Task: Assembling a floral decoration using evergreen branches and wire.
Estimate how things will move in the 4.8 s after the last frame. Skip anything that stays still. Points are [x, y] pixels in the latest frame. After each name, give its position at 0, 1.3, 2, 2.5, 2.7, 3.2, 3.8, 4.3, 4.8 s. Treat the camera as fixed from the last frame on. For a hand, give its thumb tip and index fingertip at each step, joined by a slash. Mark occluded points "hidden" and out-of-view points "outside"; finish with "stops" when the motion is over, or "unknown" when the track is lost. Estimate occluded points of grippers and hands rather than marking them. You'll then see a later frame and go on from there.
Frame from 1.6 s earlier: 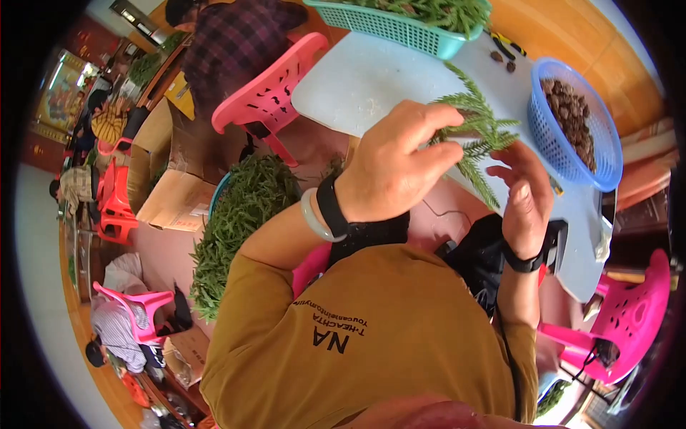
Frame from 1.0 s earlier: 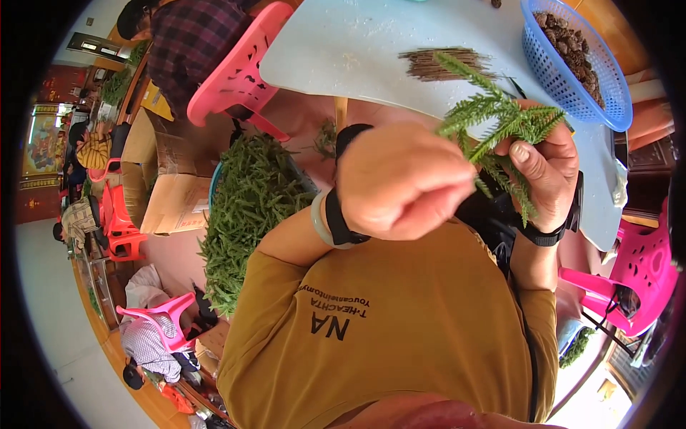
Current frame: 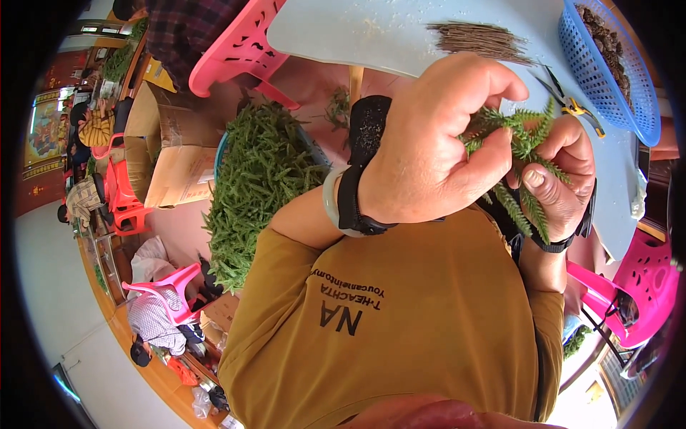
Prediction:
small evergreen sprig wreath: [507, 145] [441, 67] [393, 37] [381, 49] [399, 56] [423, 74] [438, 88] [454, 89] [468, 81]
small brown pine cone with wire: hidden hidden hidden [502, 22] [532, 56] [520, 107] [538, 145] [536, 146] [521, 131]
left hand: [493, 129]/[507, 107] [439, 76]/[436, 53] [400, 35]/[384, 20] [405, 45]/[376, 19] [410, 57]/[387, 34] [452, 87]/[431, 46] [459, 111]/[435, 71] [468, 119]/[454, 80] [462, 121]/[459, 90]
right hand: [533, 172]/[548, 153] outside outside [491, 22]/outside [516, 77]/[525, 9] [512, 150]/[516, 69] [529, 210]/[535, 108] [520, 182]/[530, 100] [511, 158]/[520, 100]

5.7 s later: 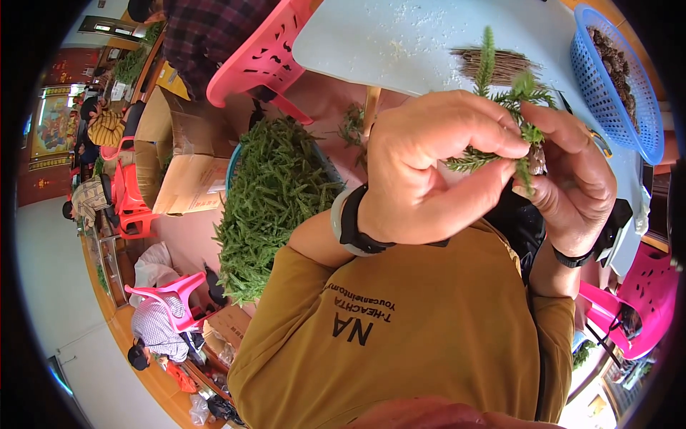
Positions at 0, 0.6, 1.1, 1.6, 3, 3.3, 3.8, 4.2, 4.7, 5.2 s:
small evergreen sprig wreath: [504, 123] [496, 122] [500, 112] [500, 102] [489, 98] [486, 106] [472, 95] [470, 86] [459, 73] [459, 72]
small brown pine cone with wire: [535, 159] [519, 155] [516, 147] [513, 142] hidden hidden hidden hidden hidden hidden
yellow and black long-nose pliers: [592, 134] [592, 134] [592, 134] [592, 134] [592, 134] [592, 134] [585, 153] [378, 256] [284, 242] [256, 233]
left hand: [500, 166]/[518, 152] [505, 143]/[497, 121] [495, 132]/[496, 118] [499, 128]/[496, 119] [473, 125]/[464, 125] [477, 144]/[475, 136] [476, 138]/[462, 145] [474, 127]/[459, 133] [466, 126]/[457, 131] [468, 134]/[454, 140]
right hand: [516, 190]/[531, 113] [500, 182]/[528, 115] [501, 168]/[529, 116] [500, 159]/[526, 120] [590, 172]/[603, 148] [584, 167]/[595, 141] [604, 181]/[611, 147] [580, 281]/[591, 172] [563, 278]/[577, 166] [575, 283]/[571, 164]

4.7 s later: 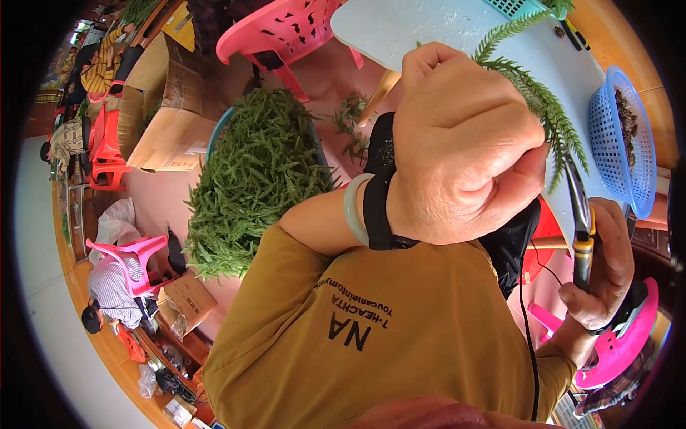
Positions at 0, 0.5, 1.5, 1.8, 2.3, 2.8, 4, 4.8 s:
small evergreen sprig wreath: [531, 99] [534, 99] [540, 105] [541, 105] [552, 131] [532, 152] [536, 154] [545, 137]
yellow and black long-nose pliers: [583, 234] [586, 228] [597, 217] [597, 217] [595, 217] [593, 207] [588, 215] [585, 219]
left hand: [517, 145]/[520, 149] [521, 153]/[519, 156] [527, 167]/[527, 164] [525, 166]/[529, 169] [530, 175]/[534, 172] [530, 164]/[526, 156] [535, 157]/[527, 152] [521, 139]/[525, 141]
right hand: [561, 296]/[588, 203] [573, 302]/[583, 200] [608, 289]/[587, 195] [606, 291]/[585, 197] [602, 294]/[585, 200] [583, 275]/[595, 186] [582, 278]/[594, 189] [572, 280]/[594, 192]

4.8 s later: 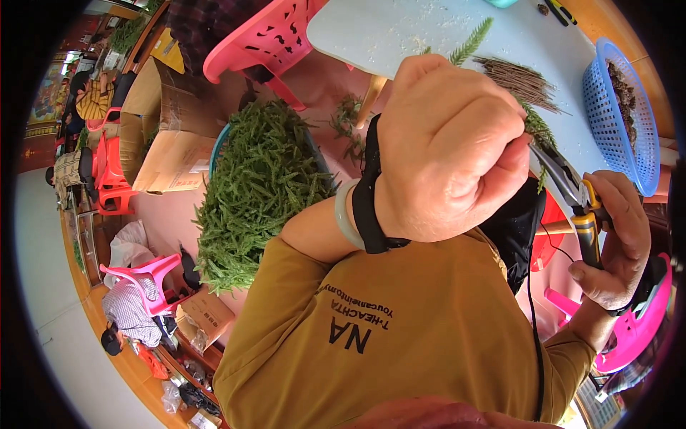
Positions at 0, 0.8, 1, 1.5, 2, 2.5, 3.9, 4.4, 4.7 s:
small evergreen sprig wreath: [531, 127] [508, 147] [503, 144] [504, 142] [514, 146] [517, 145] [525, 135] [517, 161] [514, 165]
small brown pine cone with wire: hidden hidden hidden hidden hidden hidden [515, 162] [500, 174] [512, 169]
yellow and black long-nose pliers: [584, 209] [575, 193] [578, 195] [582, 199] [589, 209] [582, 202] [585, 188] [588, 196] [587, 203]
left hand: [505, 131]/[507, 135] [510, 144]/[503, 138] [512, 147]/[504, 138] [513, 146]/[506, 139] [521, 155]/[515, 146] [513, 144]/[512, 140] [543, 165]/[533, 134] [524, 173]/[534, 150] [523, 185]/[535, 137]
right hand: [576, 273]/[593, 178] [567, 233]/[587, 159] [574, 226]/[592, 163] [591, 231]/[592, 168] [591, 242]/[594, 176] [583, 242]/[589, 171] [575, 250]/[586, 171] [577, 257]/[588, 177] [574, 255]/[586, 173]

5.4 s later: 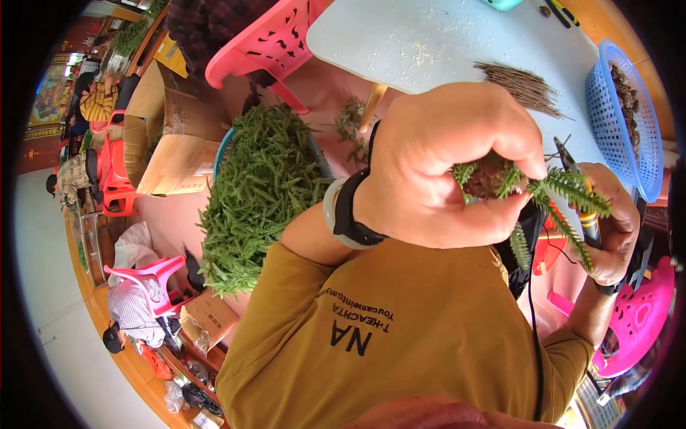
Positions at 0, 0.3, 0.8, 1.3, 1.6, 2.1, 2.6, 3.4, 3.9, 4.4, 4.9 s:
small evergreen sprig wreath: [509, 180] [546, 158] [529, 130] [560, 150] [504, 168] [506, 189] [532, 101] [495, 167] [514, 113] [496, 124] [479, 144]
small brown pine cone with wire: [488, 177] hidden hidden hidden [509, 181] hidden hidden hidden [504, 110] [510, 121] [473, 150]
yellow and black long-nose pliers: [585, 208] [622, 222] [583, 222] [579, 216] [583, 212] [580, 190] [573, 159] [574, 182] [565, 170] [572, 174] [565, 178]
left hand: [516, 190]/[526, 168] [511, 178]/[528, 166] [516, 182]/[528, 173] [512, 186]/[531, 174] [517, 200]/[535, 131] [506, 139]/[540, 121] [540, 154]/[531, 93] [499, 115]/[525, 109] [503, 126]/[503, 81] [519, 145]/[511, 95] [504, 118]/[500, 96]
right hand: [577, 264]/[587, 181] [594, 284]/[612, 193] [576, 279]/[581, 196] [567, 264]/[579, 190] [568, 256]/[583, 185] [571, 227]/[580, 162] [571, 208]/[570, 151] [569, 232]/[580, 166] [557, 219]/[563, 155] [563, 224]/[571, 155] [556, 223]/[563, 151]

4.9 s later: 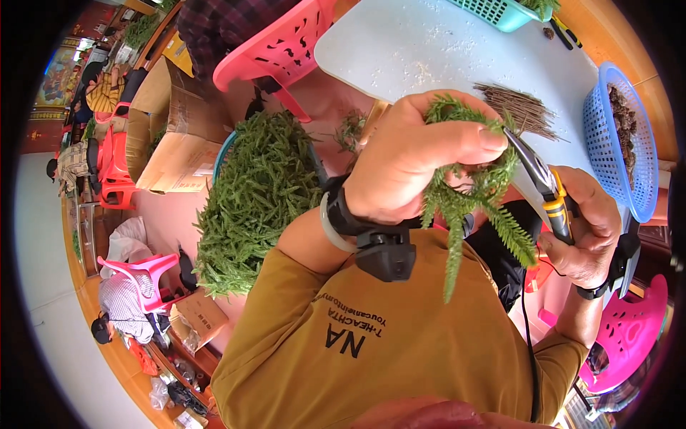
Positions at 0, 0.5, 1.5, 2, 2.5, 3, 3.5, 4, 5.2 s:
small evergreen sprig wreath: [469, 166] [464, 137] [475, 119] [477, 110] [455, 177] [479, 121] [486, 113] [464, 209] [478, 123]
small brown pine cone with wire: [463, 172] hidden hidden hidden [453, 155] [455, 168] [457, 182] [458, 195] hidden
yellow and black long-nose pliers: [553, 199] [565, 216] [539, 217] [540, 204] [549, 201] [548, 192] [547, 184] [562, 212] [547, 179]
left hand: [494, 143]/[492, 121] [489, 148]/[481, 110] [468, 144]/[473, 128] [466, 138]/[477, 119] [480, 114]/[479, 103] [488, 139]/[471, 76] [479, 129]/[484, 97] [487, 159]/[491, 134] [472, 121]/[474, 90]
right hand: [543, 241]/[553, 173] [553, 271]/[565, 187] [527, 277]/[535, 191] [527, 267]/[535, 183] [540, 254]/[545, 174] unknown

